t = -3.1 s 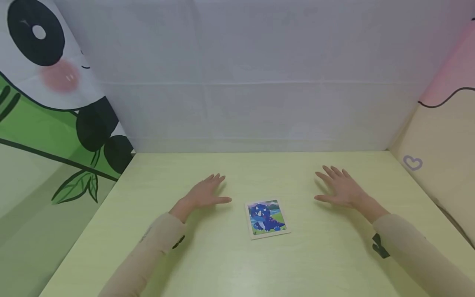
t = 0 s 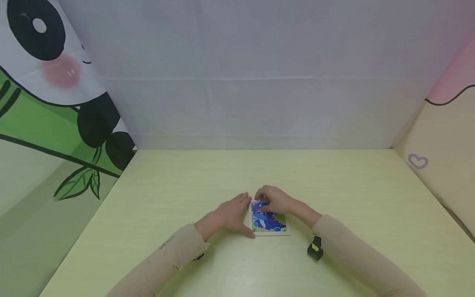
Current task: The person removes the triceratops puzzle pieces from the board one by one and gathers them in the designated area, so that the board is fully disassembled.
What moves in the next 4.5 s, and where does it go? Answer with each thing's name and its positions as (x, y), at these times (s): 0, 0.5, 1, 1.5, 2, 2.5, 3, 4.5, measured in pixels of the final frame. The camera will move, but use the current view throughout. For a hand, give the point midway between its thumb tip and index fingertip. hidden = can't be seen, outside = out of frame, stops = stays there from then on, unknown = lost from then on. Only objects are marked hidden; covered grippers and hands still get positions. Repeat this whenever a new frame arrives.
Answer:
blue and pink corner puzzle piece: (257, 206) (257, 206) (257, 206) (266, 200) (290, 196) (298, 197) (299, 197) hidden
right hand: (251, 205) (252, 205) (252, 205) (262, 199) (285, 194) (293, 196) (294, 196) (264, 202)

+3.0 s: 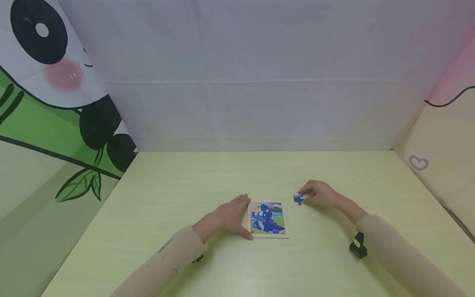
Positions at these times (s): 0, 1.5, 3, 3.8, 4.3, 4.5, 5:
dark blue and white edge puzzle piece: (266, 207) (266, 207) (265, 207) (265, 207) (270, 204) (279, 200) (306, 194)
right hand: (294, 197) (264, 203) (259, 206) (260, 207) (266, 203) (275, 200) (302, 195)

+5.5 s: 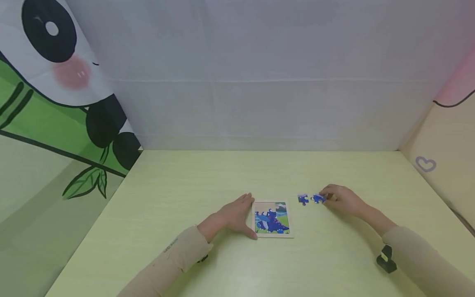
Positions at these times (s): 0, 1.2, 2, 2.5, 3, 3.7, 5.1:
teal and grey corner puzzle piece: (281, 207) (281, 207) (281, 207) (281, 207) (281, 208) (281, 206) (321, 196)
right hand: (315, 198) (314, 197) (291, 201) (275, 207) (274, 208) (275, 206) (316, 195)

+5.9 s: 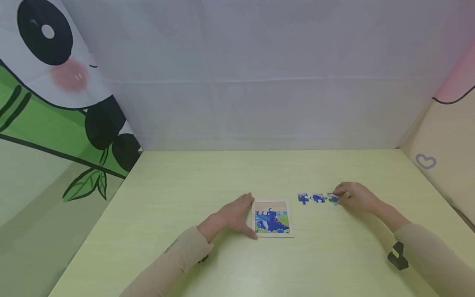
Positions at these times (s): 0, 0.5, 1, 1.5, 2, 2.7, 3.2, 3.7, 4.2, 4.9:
light blue edge puzzle piece: (260, 217) (260, 217) (260, 217) (260, 217) (260, 217) (260, 217) (260, 216) (260, 216) (261, 216) (270, 210)
right hand: (328, 197) (328, 197) (323, 193) (291, 202) (262, 210) (255, 216) (255, 216) (255, 216) (256, 213) (265, 207)

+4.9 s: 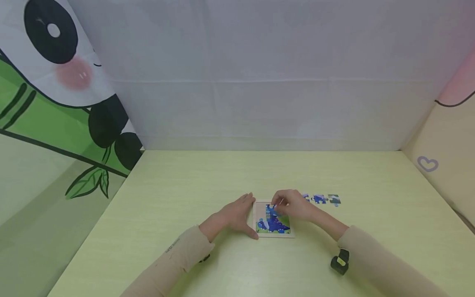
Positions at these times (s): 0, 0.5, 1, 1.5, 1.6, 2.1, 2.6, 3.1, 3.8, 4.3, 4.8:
light blue edge puzzle piece: (272, 210) (300, 211) (307, 211) stops
right hand: (267, 207) (295, 209) (301, 208) (302, 208) (302, 208) (302, 208) (281, 205) (265, 215) (265, 215) (265, 215) (269, 213)

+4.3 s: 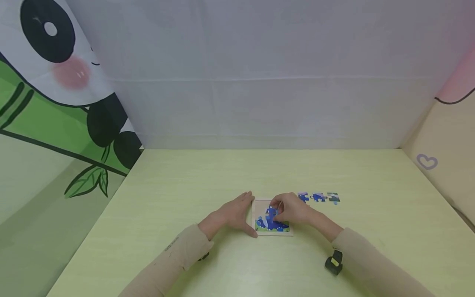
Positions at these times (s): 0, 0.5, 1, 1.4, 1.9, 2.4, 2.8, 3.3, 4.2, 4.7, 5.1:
dark blue puzzle piece: (272, 214) (275, 213) (296, 207) (315, 208) (324, 212) (323, 212) (324, 212) (324, 211) stops
right hand: (264, 213) (268, 211) (291, 206) (310, 207) (318, 210) (317, 211) (316, 209) (297, 208) (272, 217) stops

